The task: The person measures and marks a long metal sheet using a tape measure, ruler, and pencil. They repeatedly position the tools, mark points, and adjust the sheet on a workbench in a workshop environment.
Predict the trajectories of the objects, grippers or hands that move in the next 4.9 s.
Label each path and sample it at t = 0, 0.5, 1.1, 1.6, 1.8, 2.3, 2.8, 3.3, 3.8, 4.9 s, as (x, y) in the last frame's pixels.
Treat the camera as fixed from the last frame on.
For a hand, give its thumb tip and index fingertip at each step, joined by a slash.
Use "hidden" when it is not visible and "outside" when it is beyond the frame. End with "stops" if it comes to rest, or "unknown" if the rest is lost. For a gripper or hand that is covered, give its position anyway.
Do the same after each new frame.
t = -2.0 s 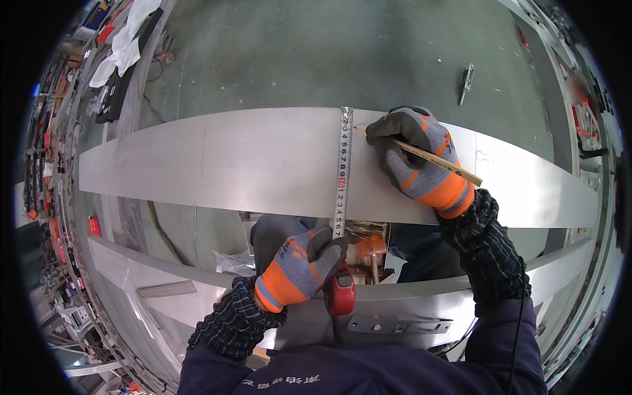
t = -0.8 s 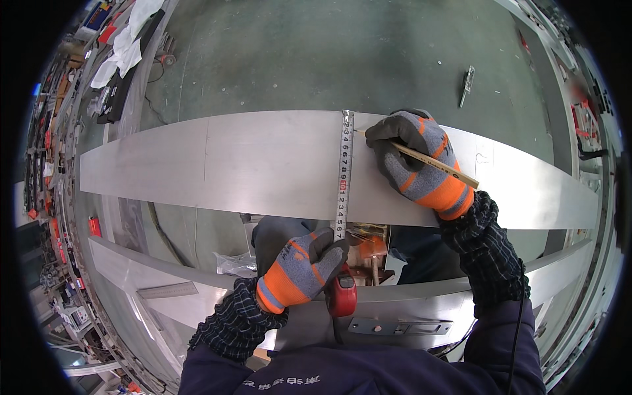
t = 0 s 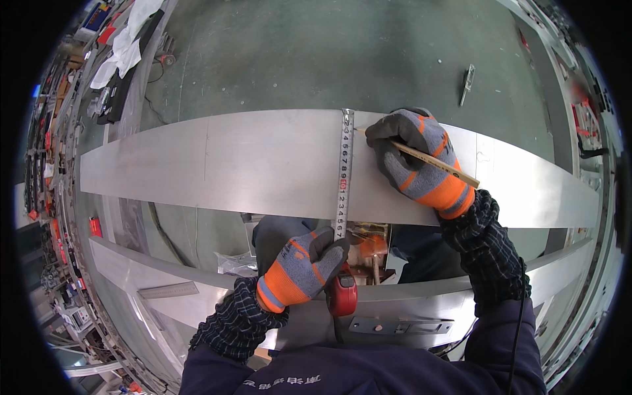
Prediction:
wooden pencil: (422, 156) (422, 156) (435, 150) (437, 150) (437, 149) (429, 152) (426, 154) (423, 155) (421, 156) (424, 162)
right hand: (378, 150)/(377, 139) (380, 148)/(378, 138) (395, 139)/(393, 130) (397, 141)/(393, 134) (396, 141)/(393, 134) (389, 145)/(386, 137) (384, 148)/(380, 140) (383, 150)/(378, 139) (383, 149)/(376, 143) (384, 162)/(377, 155)

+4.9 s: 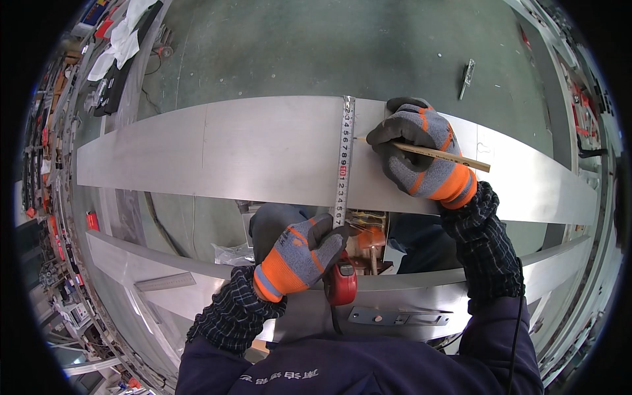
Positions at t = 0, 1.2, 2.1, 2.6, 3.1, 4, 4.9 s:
red tape measure: (341, 281) (219, 240) (239, 241) (239, 251) (234, 255) stops
wooden pencil: (425, 151) (432, 129) (254, 146) (278, 104) (253, 90) (258, 90) (258, 94)
left hand: (339, 239)/(342, 237) (200, 207)/(210, 197) (213, 203)/(226, 203) (217, 213)/(228, 214) (212, 217)/(222, 222) stops
right hand: (385, 150)/(378, 143) (401, 117)/(394, 103) (260, 149)/(223, 137) (241, 106)/(235, 96) (221, 104)/(216, 97) (227, 116)/(224, 108) (225, 121)/(222, 110)

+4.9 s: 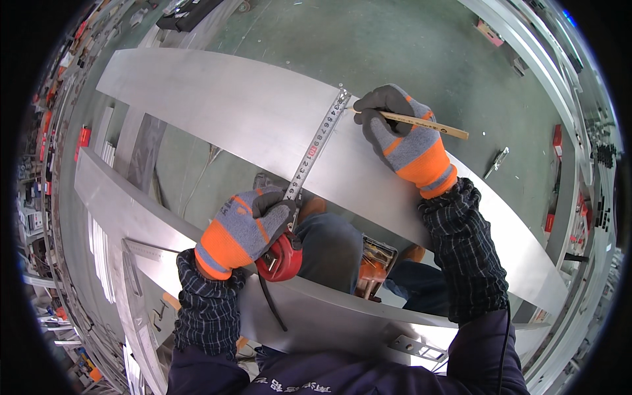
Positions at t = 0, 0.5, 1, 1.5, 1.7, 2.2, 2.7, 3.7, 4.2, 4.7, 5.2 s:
red tape measure: (279, 257) (280, 256) (281, 257) (286, 246) (277, 239) (247, 336) (274, 333) stops
wooden pencil: (411, 119) (412, 121) (418, 120) (444, 116) (504, 158) (518, 334) (478, 335) (494, 250) (479, 219) stops
steel L-shaped square ruler: (160, 253) (160, 253) (160, 253) (160, 253) (160, 253) (160, 253) (160, 253) (368, 156) (394, 152) (396, 148) (392, 151)
left hand: (288, 210)/(289, 213) (288, 212)/(290, 212) (288, 211)/(288, 211) (284, 198)/(291, 198) (279, 192)/(284, 198) (255, 275)/(267, 254) (265, 305)/(247, 282) (267, 153)/(272, 128) (286, 143)/(285, 106) (289, 140)/(292, 105) (314, 151)/(332, 120)
right hand: (362, 120)/(360, 107) (363, 122)/(361, 109) (370, 116)/(369, 107) (409, 94)/(403, 83) (477, 102)/(462, 75) (527, 309)/(533, 284) (478, 319)/(486, 302) (478, 238)/(497, 214) (459, 210)/(476, 183) (464, 208)/(477, 188) (463, 208)/(475, 189)

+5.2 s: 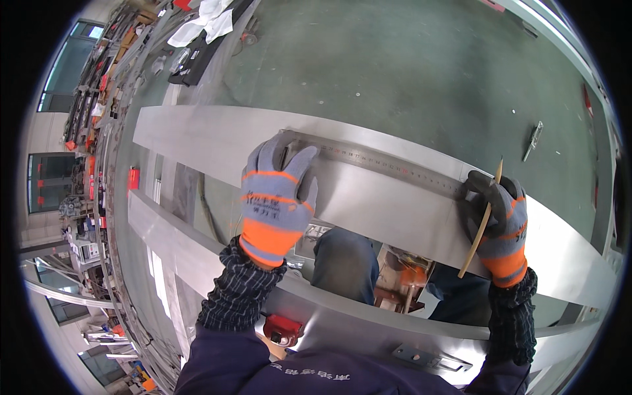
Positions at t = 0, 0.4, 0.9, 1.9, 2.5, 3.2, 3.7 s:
left hand: (300, 176)/(306, 147) (289, 165)/(308, 140) (291, 166)/(310, 143) (284, 170)/(307, 141) stops

